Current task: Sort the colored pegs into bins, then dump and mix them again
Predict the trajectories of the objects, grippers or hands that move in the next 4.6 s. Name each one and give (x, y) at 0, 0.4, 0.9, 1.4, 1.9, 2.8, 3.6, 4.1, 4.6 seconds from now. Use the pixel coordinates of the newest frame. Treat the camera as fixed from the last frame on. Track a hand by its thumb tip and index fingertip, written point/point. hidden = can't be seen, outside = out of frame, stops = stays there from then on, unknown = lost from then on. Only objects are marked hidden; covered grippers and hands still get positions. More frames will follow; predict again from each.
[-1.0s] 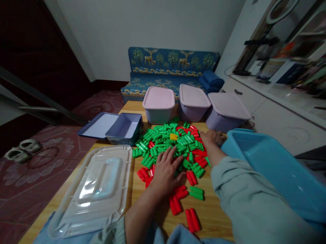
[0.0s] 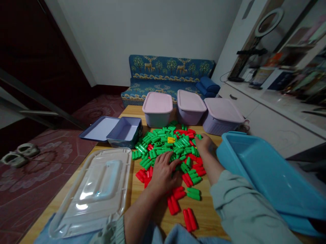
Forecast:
light blue plastic bin: (267, 176) (267, 176) (271, 178) (262, 167) (250, 159) stops
left hand: (177, 172)/(181, 160) (179, 169)/(176, 151) (176, 167)/(174, 148) (175, 168)/(174, 150) (175, 168)/(175, 151) (168, 160)/(166, 148) (152, 116)/(148, 111) unknown
right hand: (196, 137)/(197, 138) (175, 135)/(177, 133) (200, 144)/(196, 134) (237, 158)/(220, 147) (195, 151)/(195, 142) (187, 172)/(182, 168) (179, 146)/(179, 145) stops

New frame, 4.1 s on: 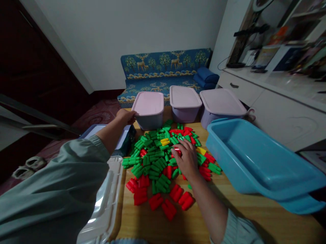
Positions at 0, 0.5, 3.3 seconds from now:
lavender plastic bin: (149, 117) (149, 117) (148, 110)
pink bin lid: (147, 103) (147, 101) (116, 200)

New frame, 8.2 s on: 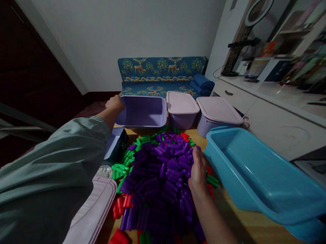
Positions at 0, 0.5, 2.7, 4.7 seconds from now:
left hand: (127, 103)/(121, 103) (128, 115)/(128, 114) (178, 115)/(178, 112) (177, 114)/(179, 116)

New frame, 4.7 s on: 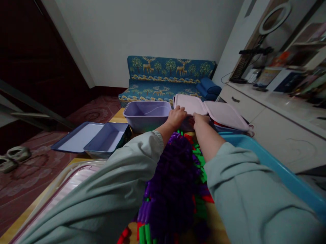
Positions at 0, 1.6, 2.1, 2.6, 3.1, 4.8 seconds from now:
lavender plastic bin: hidden (189, 117) (189, 117) (189, 114) (188, 113) (107, 123)
pink bin lid: (191, 104) (111, 144) (88, 177) (64, 213) stops
left hand: (183, 115)/(185, 117) (90, 141)/(94, 138) unknown

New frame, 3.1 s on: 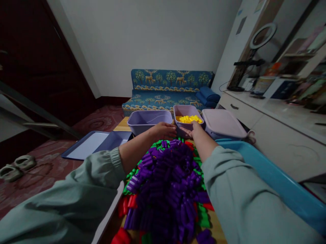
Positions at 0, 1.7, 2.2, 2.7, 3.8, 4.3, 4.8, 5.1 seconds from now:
light blue plastic bin: (270, 169) (270, 169) (270, 169) (270, 169) (270, 169) (259, 182) (218, 120) (190, 101)
lavender plastic bin: (188, 121) (117, 133) (125, 144) (131, 146) (134, 154) (134, 152) (131, 151) (131, 151)
right hand: (190, 122)/(192, 123) (126, 167)/(126, 155) (142, 173)/(135, 192) (196, 161)/(194, 154) (167, 167)/(171, 152) (232, 186)/(234, 173) (218, 140)/(219, 129) (193, 113)/(189, 108)

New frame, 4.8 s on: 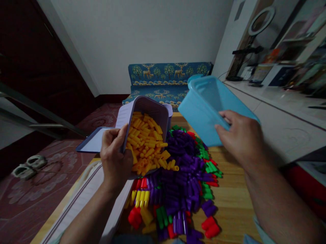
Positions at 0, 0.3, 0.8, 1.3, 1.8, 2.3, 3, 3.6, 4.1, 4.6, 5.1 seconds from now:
light blue plastic bin: (216, 108) (189, 93) (188, 102) (184, 107) (185, 109) (186, 110) (187, 111) (186, 113) (187, 114) (187, 115) (191, 115)
left hand: (125, 150)/(129, 124) (124, 148)/(129, 124) (124, 147)/(130, 124) (124, 146)/(128, 123) (122, 147)/(124, 123) (122, 146)/(124, 122) (123, 147)/(123, 122) (124, 147)/(124, 123) (126, 142)/(125, 120) (126, 142)/(126, 119) (134, 146)/(142, 122)
right hand: (217, 125)/(217, 115) (193, 104)/(189, 99) (192, 110)/(188, 107) (189, 111)/(184, 108) (188, 114)/(186, 113) (190, 111)/(188, 111) (190, 110)/(189, 112) (191, 116)/(190, 115) (192, 119)/(189, 119) (190, 119)/(186, 115) (158, 141)/(161, 129)

